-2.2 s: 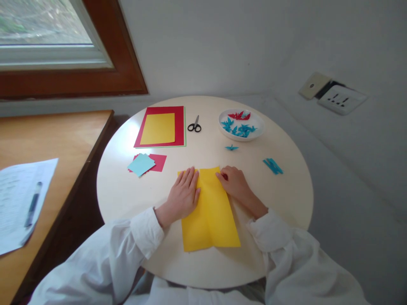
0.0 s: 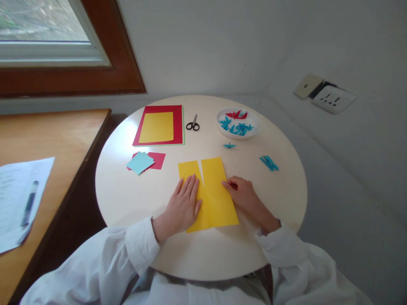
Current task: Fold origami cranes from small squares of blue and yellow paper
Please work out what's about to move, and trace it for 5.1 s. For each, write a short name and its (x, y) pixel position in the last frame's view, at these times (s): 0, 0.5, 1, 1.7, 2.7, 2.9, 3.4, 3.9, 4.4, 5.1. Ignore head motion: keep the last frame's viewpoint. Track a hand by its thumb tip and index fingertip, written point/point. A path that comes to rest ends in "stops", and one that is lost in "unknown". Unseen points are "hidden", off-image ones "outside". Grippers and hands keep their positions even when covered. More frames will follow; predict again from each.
yellow paper strip: (218, 191) (214, 182) (214, 183) (216, 182) (217, 182) (220, 182) (222, 181) (224, 182) (222, 184) (224, 181)
yellow paper strip: (190, 172) (189, 171) (188, 171) (188, 173) (189, 174) (190, 174) (190, 175) (176, 151) (152, 103) (161, 123)
left hand: (200, 200)/(199, 181) (203, 199)/(202, 182) (203, 202)/(202, 182) (203, 203)/(202, 186) (207, 211)/(202, 186) (207, 210)/(202, 186) (209, 216)/(202, 186) (166, 147)/(168, 137) (151, 103)/(153, 100) (174, 141)/(171, 127)
right hand: (223, 183)/(227, 191) (224, 183)/(229, 192) (226, 185)/(230, 193) (228, 192)/(235, 204) (232, 197)/(239, 209) (234, 197)/(240, 207) (236, 196)/(241, 207) (237, 196)/(241, 207) (236, 197)/(238, 207) (240, 190)/(237, 190)

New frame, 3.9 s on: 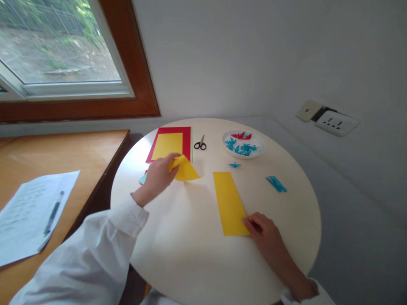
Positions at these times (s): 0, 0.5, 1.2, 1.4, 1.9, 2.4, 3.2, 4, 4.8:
yellow paper strip: (230, 202) (228, 204) (229, 200) (222, 193) (212, 197) (214, 196) (211, 188) (217, 196) (214, 187)
yellow paper strip: (184, 169) (166, 127) (173, 143) (175, 148) stops
left hand: (176, 165)/(178, 157) (165, 127)/(167, 125) (183, 159)/(181, 147) (201, 179)/(208, 158) (203, 187)/(199, 189) (208, 203)/(209, 192) (217, 207)/(223, 208) (183, 228)/(197, 216) (182, 229)/(195, 213)
right hand: (243, 217)/(248, 230) (242, 218)/(245, 230) (246, 211)/(243, 211) (242, 201)/(236, 201) (238, 193)/(235, 190) (235, 196)/(232, 195) (235, 205)/(232, 199) (206, 221)/(205, 225) (205, 199)/(205, 202)

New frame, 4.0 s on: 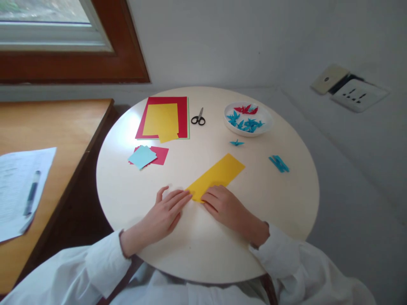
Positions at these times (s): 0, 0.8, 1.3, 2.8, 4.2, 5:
yellow paper strip: (216, 176) (213, 167) stops
left hand: (178, 208)/(194, 197) (177, 209)/(192, 194) (179, 209)/(190, 191) (203, 218)/(205, 197) (203, 219)/(205, 199) (201, 215)/(203, 195)
right hand: (203, 202)/(202, 205) (203, 179)/(202, 182) (201, 177)/(201, 180) (200, 174)/(201, 178) (202, 173)/(202, 176) (202, 174)/(203, 176)

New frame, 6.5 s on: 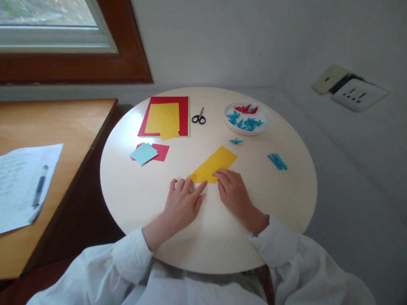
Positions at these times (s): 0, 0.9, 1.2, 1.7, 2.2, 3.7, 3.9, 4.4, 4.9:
left hand: (202, 195)/(206, 181) (188, 195)/(189, 183) (185, 194)/(189, 182) (182, 194)/(186, 185) (198, 183)/(202, 176) (193, 180)/(193, 178) (195, 175)/(194, 178) (196, 180)/(193, 168) (199, 175)/(196, 162)
right hand: (218, 180)/(211, 175) (201, 193)/(196, 183) (211, 191)/(205, 184) (218, 190)/(210, 184) (218, 190)/(211, 179) (208, 183)/(205, 179) (212, 179)/(211, 171) (211, 180)/(209, 180) (214, 178)/(215, 185)

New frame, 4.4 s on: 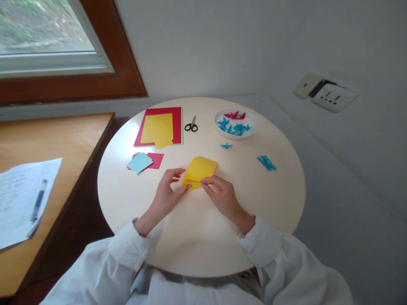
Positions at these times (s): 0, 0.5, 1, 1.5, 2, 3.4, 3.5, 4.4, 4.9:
yellow paper strip: (199, 171) (197, 168) (200, 181) (199, 207) (193, 170) stops
left hand: (189, 185)/(186, 173) (191, 180)/(188, 168) (186, 187)/(190, 186) (185, 195)/(193, 191) (186, 185)/(187, 189) (186, 186)/(185, 190) (186, 186)/(185, 190) (184, 187)/(191, 186) (188, 198)/(197, 189)
right hand: (203, 184)/(201, 184) (206, 182)/(206, 189) (209, 185)/(209, 177) (208, 193)/(201, 191) (202, 181)/(202, 186) (201, 183)/(206, 187) stops

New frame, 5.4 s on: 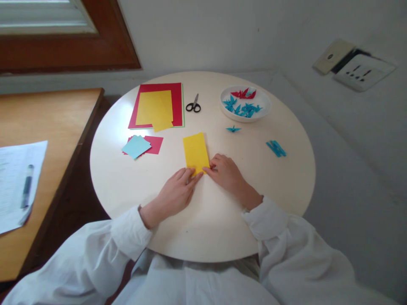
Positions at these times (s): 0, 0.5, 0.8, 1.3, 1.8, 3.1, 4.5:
left hand: (193, 186)/(204, 173) (196, 187)/(204, 173) (197, 187)/(204, 173) (194, 184)/(200, 175) (191, 177)/(195, 176) (188, 179)/(193, 177) (195, 187)/(202, 175)
right hand: (205, 168)/(210, 172) (212, 165)/(213, 166) (212, 177)/(204, 173) (211, 179)/(204, 173) (210, 162)/(205, 163) (206, 173)/(202, 158) (208, 184)/(200, 177)

